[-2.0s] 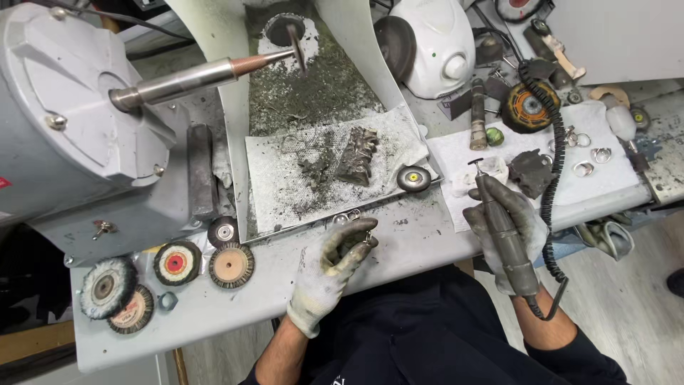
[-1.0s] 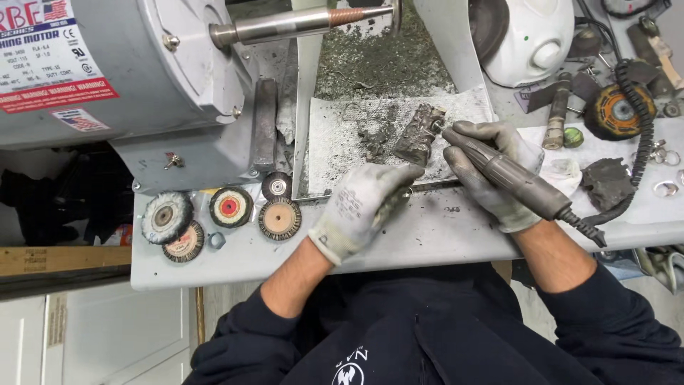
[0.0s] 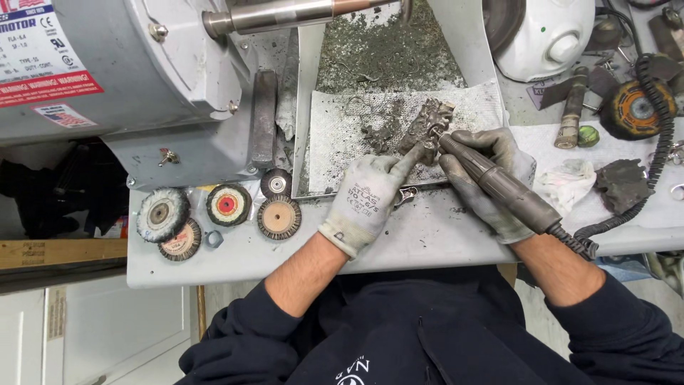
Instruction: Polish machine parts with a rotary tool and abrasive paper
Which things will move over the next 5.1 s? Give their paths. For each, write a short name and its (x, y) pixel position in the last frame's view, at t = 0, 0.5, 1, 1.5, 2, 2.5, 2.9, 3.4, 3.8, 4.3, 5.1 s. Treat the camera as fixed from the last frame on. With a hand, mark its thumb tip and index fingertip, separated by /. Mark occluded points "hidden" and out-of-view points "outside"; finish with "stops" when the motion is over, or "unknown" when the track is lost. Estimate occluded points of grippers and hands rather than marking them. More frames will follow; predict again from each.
gray corded rotary tool: (500, 185) (500, 184) (501, 184) (539, 150) (533, 136) (483, 169) (502, 160) (520, 137) (521, 135) (517, 136) (545, 153)
left hand: (409, 168)/(414, 153) (413, 175)/(415, 148) (400, 177)/(414, 148) (402, 154)/(399, 118) (400, 141)/(412, 122) (405, 149)/(410, 129) (402, 149)/(400, 124) (408, 148)/(401, 123) (405, 144)/(397, 120) (409, 143)/(399, 118) (410, 148)/(403, 119)
right hand: (446, 159)/(468, 136) (449, 159)/(471, 139) (452, 159)/(472, 136) (471, 129)/(485, 102) (489, 129)/(476, 110) (420, 148)/(450, 120) (450, 126)/(461, 87) (485, 136)/(466, 115) (478, 129)/(461, 122) (467, 129)/(454, 126) (487, 134)/(486, 111)

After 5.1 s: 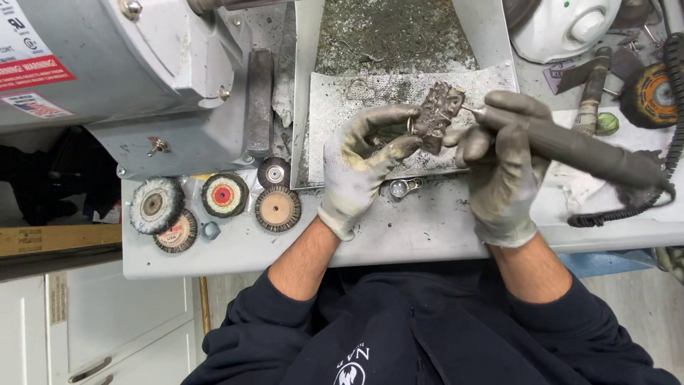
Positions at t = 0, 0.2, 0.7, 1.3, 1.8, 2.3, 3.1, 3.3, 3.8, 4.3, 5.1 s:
gray corded rotary tool: (566, 147) (550, 177) (501, 186) (520, 170) (496, 196) (502, 182) (503, 87) (493, 94) stops
small silver ring: (409, 126) (413, 132) (423, 141) (434, 141) (424, 143) (423, 134) (420, 133) (417, 129) (416, 130) stops
left hand: (417, 141)/(410, 107) (412, 142)/(411, 118) (419, 145)/(419, 129) (427, 146)/(424, 123) (427, 143)/(422, 125) (422, 139)/(418, 123) (412, 139)/(415, 127) (411, 137)/(408, 128) stops
right hand: (502, 125)/(503, 99) (491, 137)/(511, 108) (432, 154)/(466, 116) (438, 140)/(467, 106) (424, 147)/(468, 131) (434, 138)/(463, 107) (491, 92)/(453, 97) (482, 96)/(445, 105) (476, 93)/(441, 109) (474, 93)/(443, 109) (471, 96)/(440, 115)

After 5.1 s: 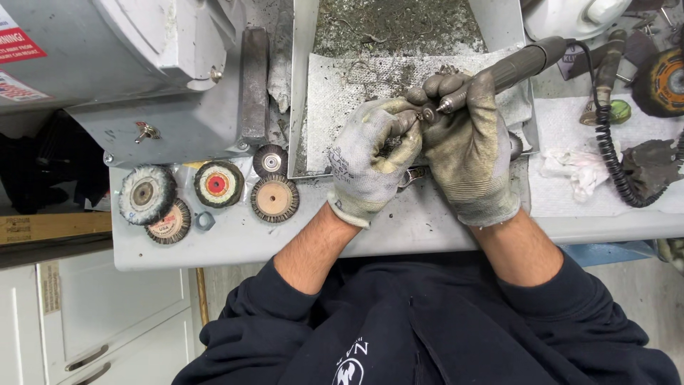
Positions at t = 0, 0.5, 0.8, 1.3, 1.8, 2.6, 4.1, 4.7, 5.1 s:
gray corded rotary tool: (508, 70) (508, 70) (514, 70) (513, 68) (512, 68) (516, 71) (642, 95) outside outside
left hand: (412, 122)/(413, 117) (414, 128)/(413, 120) (419, 127)/(417, 122) (417, 129)/(418, 118) (415, 129)/(413, 117) (420, 130)/(420, 120) (412, 144)/(415, 130) (373, 207)/(370, 194) (377, 196)/(371, 185)
right hand: (485, 78)/(450, 98) (481, 81)/(445, 97) (496, 75)/(458, 95) (488, 79)/(453, 97) (486, 78)/(452, 99) (489, 82)/(454, 93) (581, 141)/(547, 175) outside outside

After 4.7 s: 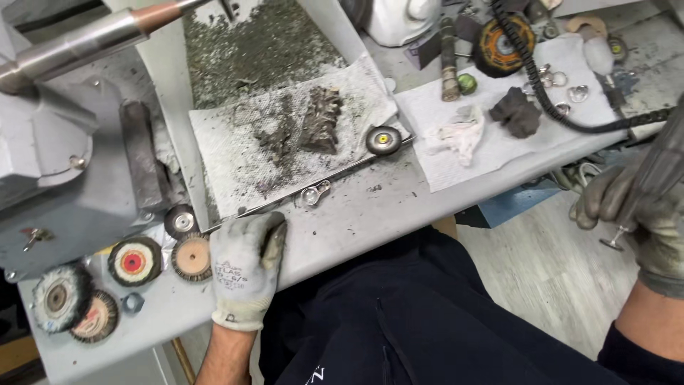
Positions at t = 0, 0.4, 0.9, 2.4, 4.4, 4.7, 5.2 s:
gray corded rotary tool: (657, 166) (613, 116) hidden outside stops
small dark polishing wheel with yellow center: (227, 6) (227, 6) (227, 6) (227, 6) (263, 58) (257, 118) (249, 188)
left hand: (284, 228)/(280, 217) (281, 217)/(277, 209) (219, 238)/(204, 227) (160, 31)/(128, 18) (249, 25)/(254, 8) (209, 160)/(216, 119) (224, 211)/(196, 186)
right hand: (635, 207)/(611, 219) (628, 184)/(562, 201) outside (448, 133)/(445, 126) outside (487, 78)/(473, 64) (621, 93)/(612, 77)

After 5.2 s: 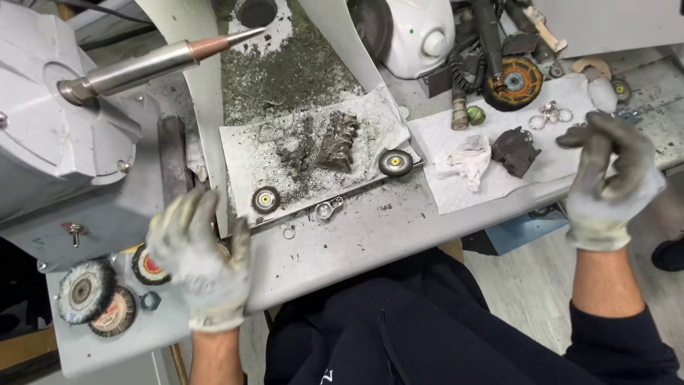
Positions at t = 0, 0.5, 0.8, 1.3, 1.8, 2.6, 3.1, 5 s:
worn gray sanding mandrel with wooden end: (458, 96) (458, 96) (457, 98) (434, 81) (392, 106) (335, 29) (347, 112) (454, 50)
left hand: (244, 217)/(220, 194) (196, 243)/(174, 228) (197, 244)/(176, 232) (184, 249)/(178, 237) (191, 242)/(181, 230) (279, 98)/(272, 65) (302, 127)/(289, 103) (440, 93)/(430, 50)
right hand: (607, 133)/(598, 119) (551, 65)/(539, 48) (520, 109)/(458, 83) (430, 102)/(435, 78) (394, 116)/(382, 90) (320, 47)/(300, 13) (369, 121)/(367, 91) outside

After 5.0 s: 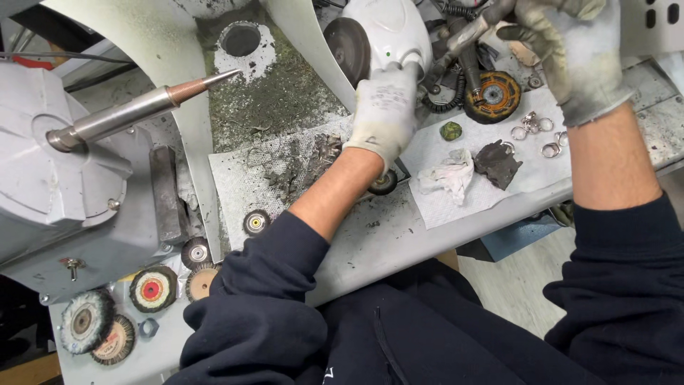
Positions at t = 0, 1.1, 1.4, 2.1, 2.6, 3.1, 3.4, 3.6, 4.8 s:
worn gray sanding mandrel with wooden end: (434, 73) (400, 100) (388, 110) stops
brown sanding mandrel with pale end: (476, 29) (300, 81) (295, 50) (280, 48) (284, 53) (283, 53) (286, 51) (272, 59) (262, 55)
left hand: (423, 114)/(411, 73) (264, 97)/(256, 75) (258, 72)/(254, 59) (238, 79)/(229, 54) (227, 74)/(257, 85) (249, 78)/(235, 53) (218, 68)/(247, 75) (241, 80)/(223, 55) (169, 100)/(149, 91)
right hand: outside/(531, 16) (341, 117)/(312, 64) (309, 56)/(306, 32) outside/(289, 37) (297, 45)/(308, 52) (294, 30)/(310, 50) (302, 35)/(300, 40) (283, 29)/(307, 55) (230, 114)/(255, 86)

